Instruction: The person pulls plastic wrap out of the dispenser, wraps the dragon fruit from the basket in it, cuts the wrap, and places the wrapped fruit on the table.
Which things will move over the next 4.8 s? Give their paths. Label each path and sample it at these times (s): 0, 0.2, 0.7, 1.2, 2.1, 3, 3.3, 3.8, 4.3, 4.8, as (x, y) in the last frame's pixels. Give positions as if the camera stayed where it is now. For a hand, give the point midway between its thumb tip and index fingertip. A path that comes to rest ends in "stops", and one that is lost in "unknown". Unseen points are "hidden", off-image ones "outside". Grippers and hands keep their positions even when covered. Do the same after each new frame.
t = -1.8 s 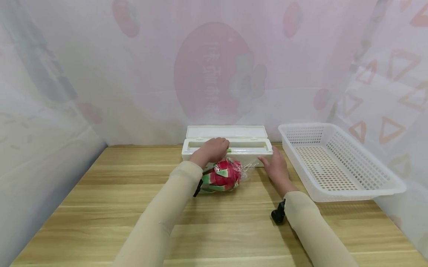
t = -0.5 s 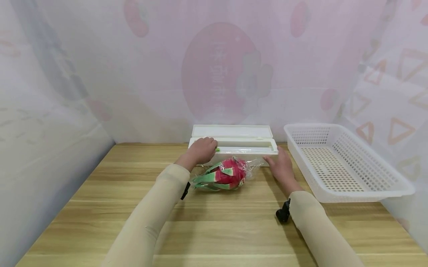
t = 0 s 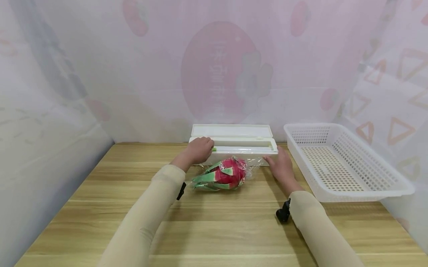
green cutter slider: (215, 149) (212, 149) (211, 148) (202, 148) (192, 148) stops
left hand: (206, 149) (204, 149) (202, 149) (195, 149) (183, 149) unknown

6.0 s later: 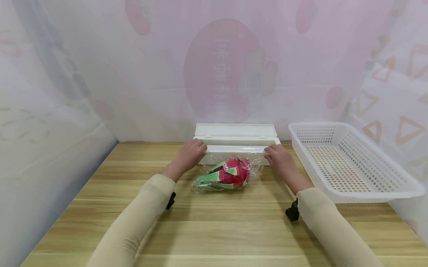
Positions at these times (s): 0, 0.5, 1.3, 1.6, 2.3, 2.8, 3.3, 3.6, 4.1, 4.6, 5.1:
clear plastic wrap sheet: (237, 163) (237, 163) (236, 164) (236, 166) (236, 169) (235, 170) stops
left hand: (199, 152) (199, 152) (197, 155) (196, 158) (196, 167) (198, 167) (210, 168) (211, 173) (210, 175) (207, 176) (205, 175)
right hand: (259, 153) (261, 153) (263, 156) (264, 158) (265, 165) (263, 166) (247, 163) (245, 165) (243, 168) (245, 171) (247, 172)

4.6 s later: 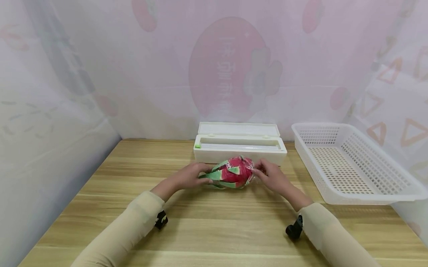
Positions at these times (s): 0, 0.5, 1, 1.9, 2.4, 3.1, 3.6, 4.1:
clear plastic wrap sheet: (235, 171) (235, 172) (233, 172) (232, 170) (230, 171) (230, 172) (230, 174) (229, 176)
left hand: (210, 175) (208, 173) (204, 172) (203, 168) (201, 168) stops
right hand: (247, 170) (249, 171) (247, 169) (244, 168) (238, 168) stops

